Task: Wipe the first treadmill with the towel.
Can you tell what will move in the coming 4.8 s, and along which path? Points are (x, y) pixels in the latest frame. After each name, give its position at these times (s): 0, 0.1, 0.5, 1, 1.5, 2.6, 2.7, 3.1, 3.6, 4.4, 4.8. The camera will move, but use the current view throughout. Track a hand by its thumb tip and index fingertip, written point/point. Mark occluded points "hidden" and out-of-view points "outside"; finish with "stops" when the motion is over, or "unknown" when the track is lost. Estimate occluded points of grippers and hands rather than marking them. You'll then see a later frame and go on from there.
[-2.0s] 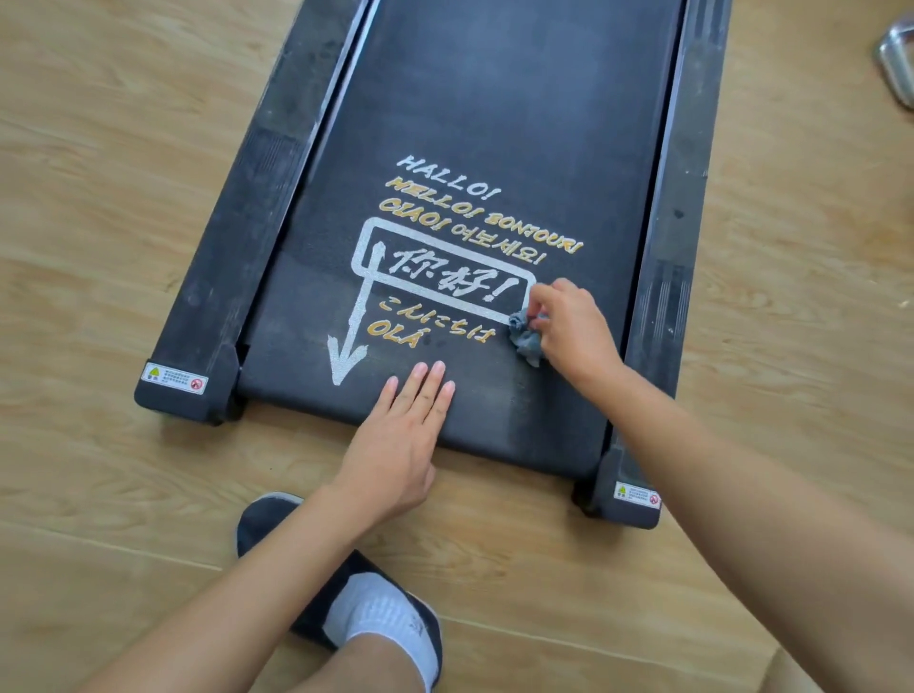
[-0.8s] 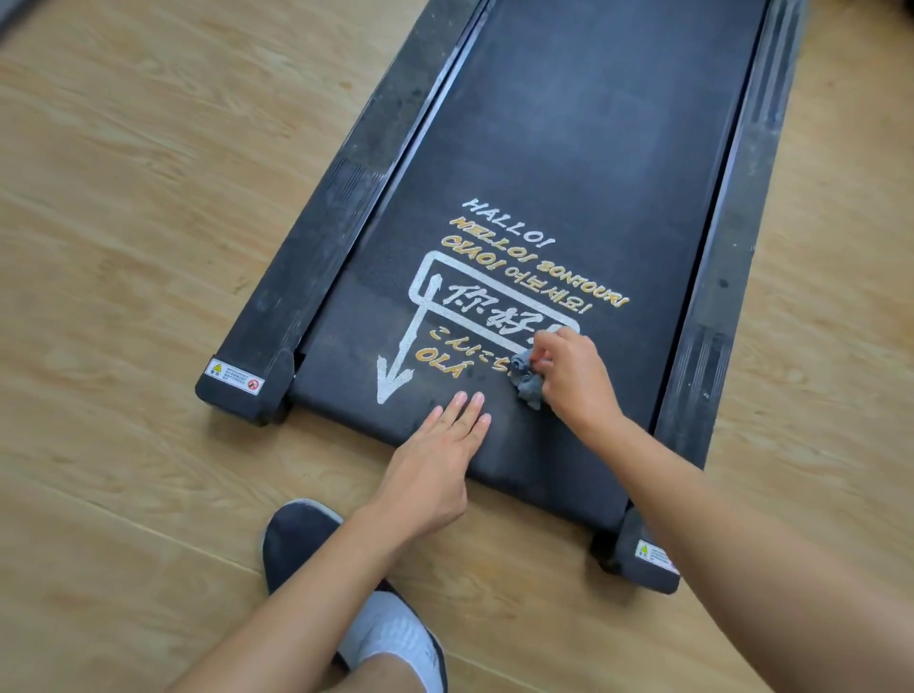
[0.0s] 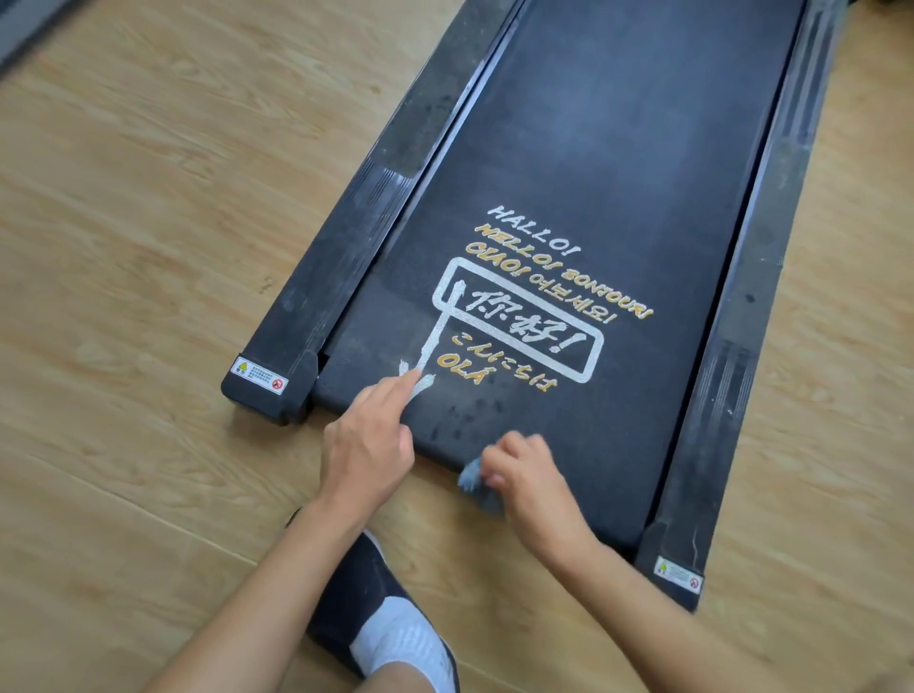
small blue-grey towel: (478, 483) (481, 486) (492, 391) (483, 345) (476, 333) (441, 316) (420, 352) (417, 328) (387, 367) (427, 328) (378, 404)
left hand: (392, 434)/(419, 373) (387, 434)/(418, 373) (384, 437)/(414, 376) (376, 438)/(412, 376) (369, 436)/(408, 373) (338, 440)/(378, 379) (339, 439)/(377, 378) (335, 440)/(372, 373) (332, 445)/(351, 365) (336, 433)/(350, 348) (303, 412)/(327, 341)
right hand: (494, 481)/(488, 485) (493, 483)/(491, 483) (515, 394)/(505, 395) (505, 349)/(491, 343) (504, 326)/(488, 327) (473, 313)/(456, 305) (455, 352)/(435, 345) (445, 321)/(427, 316) (409, 356)/(400, 356) (452, 321)/(440, 322) (390, 397)/(390, 396)

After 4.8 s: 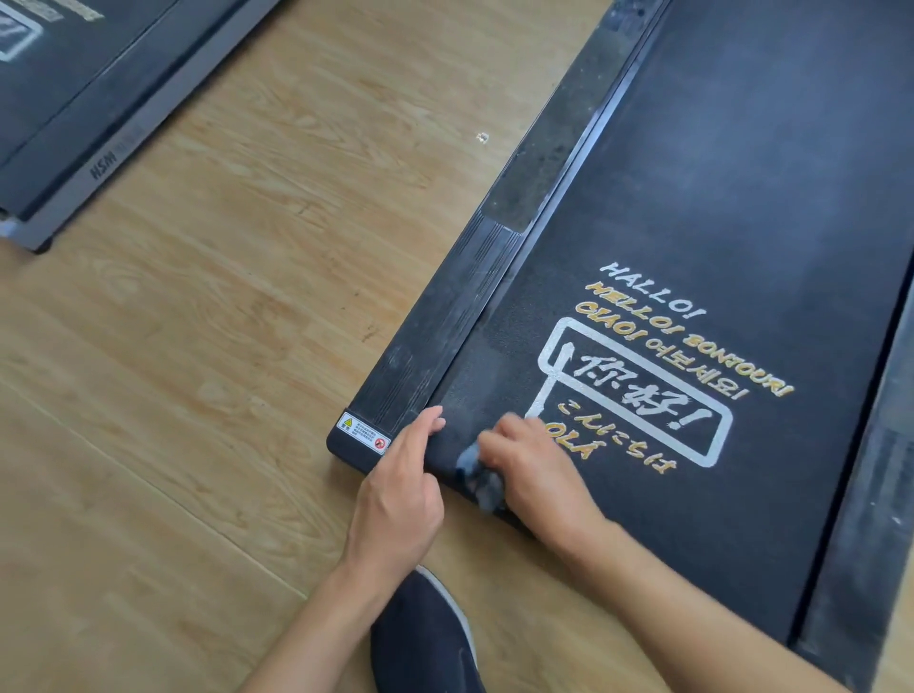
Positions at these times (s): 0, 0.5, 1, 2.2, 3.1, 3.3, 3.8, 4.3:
small blue-grey towel: (480, 476) (452, 461) (428, 454) (580, 430) (676, 415) (666, 414) (656, 421) (639, 434)
left hand: (408, 482)/(434, 406) (382, 470)/(410, 400) (374, 459)/(395, 402) (517, 422)/(556, 399) (664, 447)/(682, 428) (661, 432)/(659, 391) (622, 373)/(615, 374) (616, 370)/(618, 361)
right hand: (492, 468)/(493, 469) (468, 451)/(461, 452) (447, 445)/(439, 450) (593, 417)/(606, 412) (702, 411)/(679, 406) (697, 419)/(691, 422) (739, 408)/(728, 424) (674, 452)/(693, 406)

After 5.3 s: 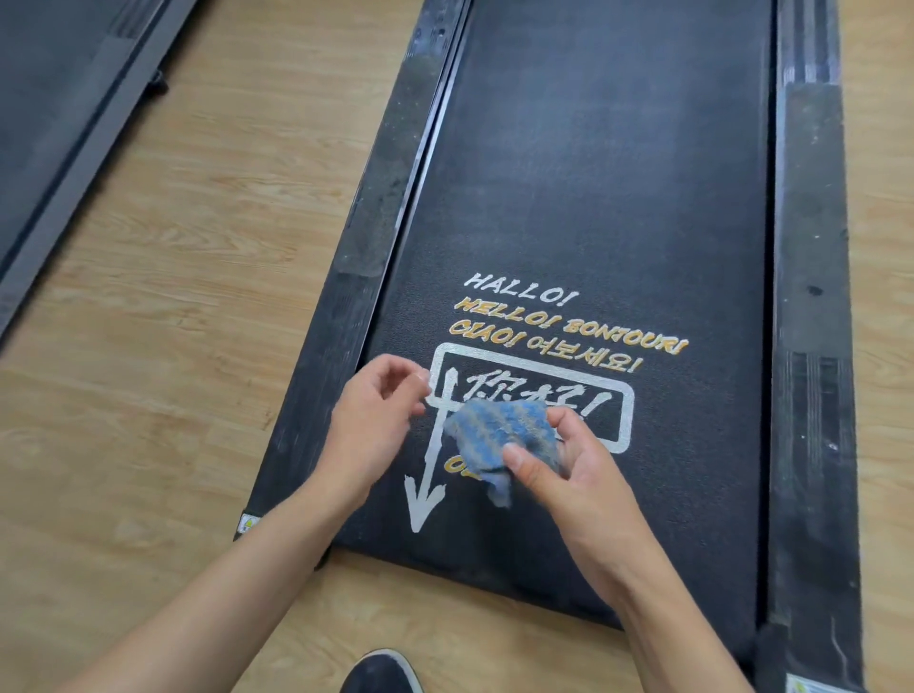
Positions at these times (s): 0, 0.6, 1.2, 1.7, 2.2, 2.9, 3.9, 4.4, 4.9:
small blue-grey towel: (500, 440) (507, 439) (361, 353) (527, 377) (674, 444) (441, 406) (370, 402) (479, 421) (709, 498)
left hand: (421, 370)/(424, 379) (470, 427)/(485, 425) (358, 392)/(367, 349) (551, 414)/(544, 375) (651, 488)/(673, 448) (461, 452)/(451, 405) (354, 446)/(367, 402) (498, 465)/(491, 422) (688, 542)/(705, 514)
right hand: (502, 448)/(514, 429) (510, 451)/(542, 450) (625, 454)/(623, 459) (675, 489)/(668, 481) (808, 510)/(805, 498) (789, 503)/(771, 506) (796, 497)/(780, 505) (803, 501)/(784, 509) (808, 497)/(788, 507)

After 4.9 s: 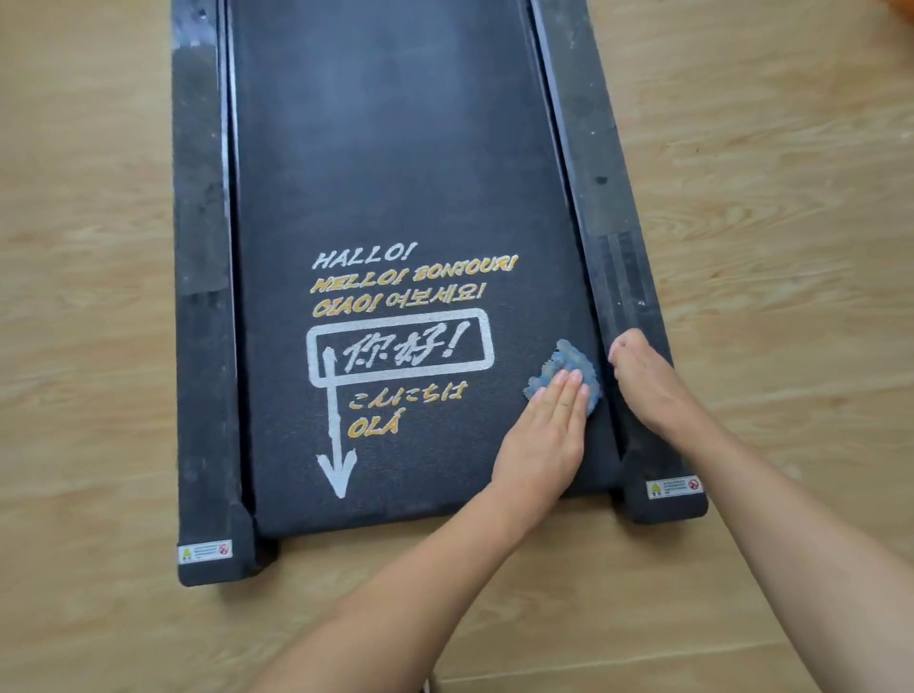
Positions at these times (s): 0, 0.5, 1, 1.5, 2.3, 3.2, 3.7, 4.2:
small blue-grey towel: (564, 377) (259, 419) (521, 389) (385, 416) (519, 411) (258, 466) (597, 420) (276, 481)
left hand: (554, 417)/(569, 391) (261, 487)/(260, 423) (529, 446)/(535, 402) (374, 462)/(394, 427) (522, 473)/(539, 426) (279, 528)/(268, 465) (597, 477)/(605, 433) (270, 535)/(277, 483)
right hand: (621, 349)/(613, 362) (611, 359)/(604, 368) (615, 353)/(609, 367) (614, 357)/(607, 367) (611, 357)/(606, 367) (591, 376)/(597, 367) (610, 356)/(602, 366) (610, 358)/(601, 364)

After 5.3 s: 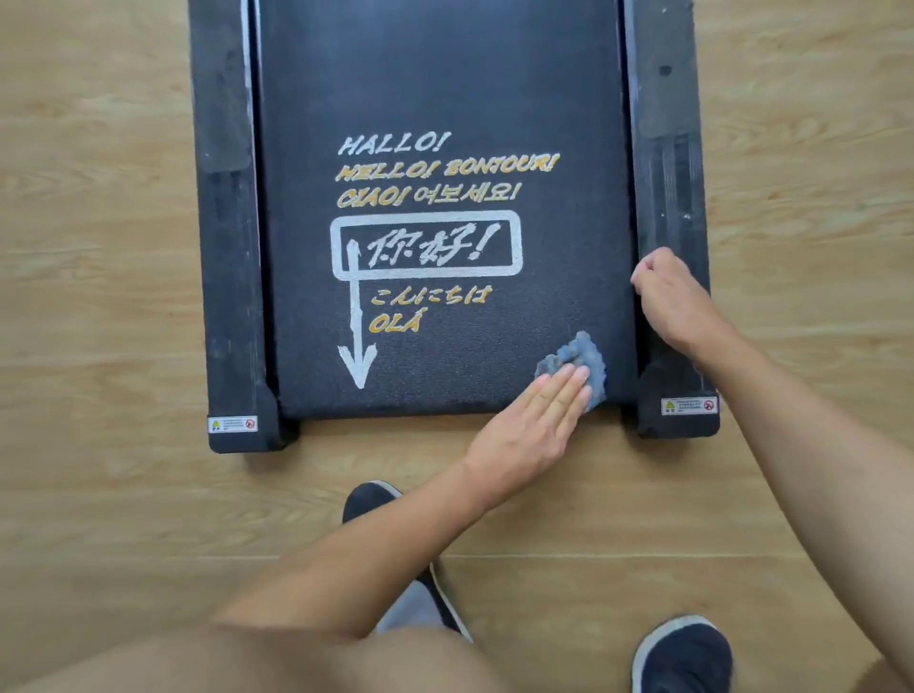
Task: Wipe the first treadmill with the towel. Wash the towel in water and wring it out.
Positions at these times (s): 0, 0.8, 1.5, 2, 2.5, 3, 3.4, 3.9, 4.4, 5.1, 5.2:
small blue-grey towel: (574, 370) (388, 374) (340, 363) (420, 384) (429, 317) (467, 187) hidden hidden hidden hidden hidden
left hand: (553, 409)/(573, 377) (371, 423)/(396, 385) (323, 411)/(341, 370) (415, 441)/(426, 399) (408, 319)/(428, 296) (384, 269)/(391, 212) unknown
right hand: (648, 272)/(637, 280) (645, 274)/(633, 284) (650, 279)/(638, 284) (645, 275)/(633, 285) (424, 293)/(433, 293) (461, 176)/(477, 186) unknown

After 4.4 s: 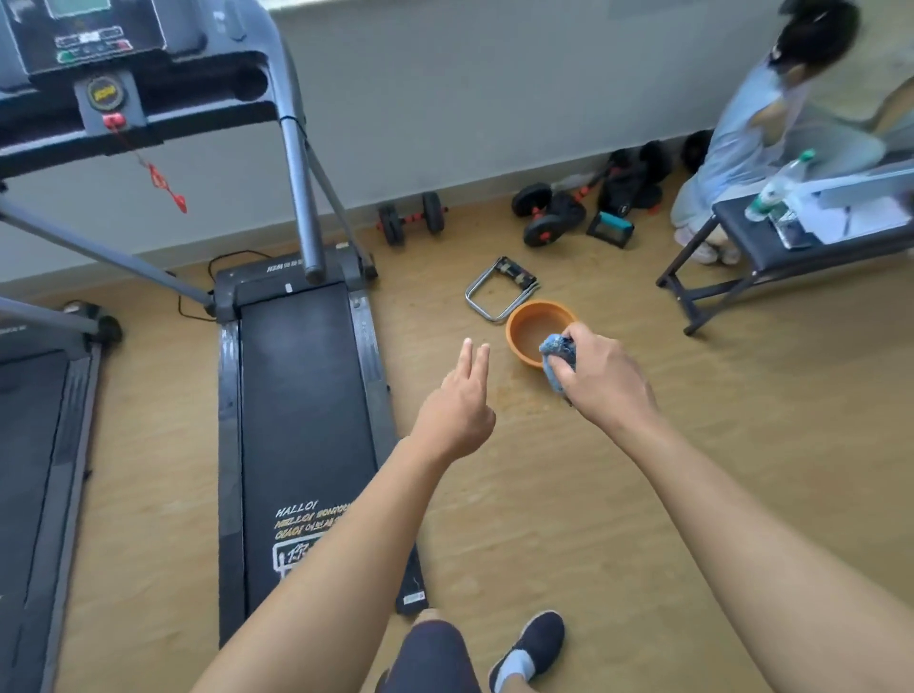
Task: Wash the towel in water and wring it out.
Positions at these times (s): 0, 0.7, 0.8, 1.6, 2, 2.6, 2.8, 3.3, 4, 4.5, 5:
small blue-grey towel: (557, 360) (548, 246) (552, 249) (553, 328) (544, 337) (533, 331) (533, 335) (535, 334) (539, 333) (535, 328) (537, 337)
left hand: (479, 406)/(480, 342) (515, 300)/(501, 282) (516, 291)/(508, 276) (545, 335)/(544, 332) (532, 334)/(535, 343) (526, 327)/(527, 333) (526, 335)/(531, 337) (524, 337)/(527, 340) (534, 332)/(536, 336) (533, 334)/(539, 333) (530, 337)/(530, 342)
right hand: (554, 354)/(565, 348) (548, 243)/(551, 241) (551, 247)/(552, 243) (552, 323)/(550, 324) (545, 332)/(552, 329) (529, 324)/(527, 325) (522, 330)/(526, 335) (530, 322)/(534, 327) (538, 322)/(539, 330) (530, 330)/(533, 329) (540, 331)/(547, 330)

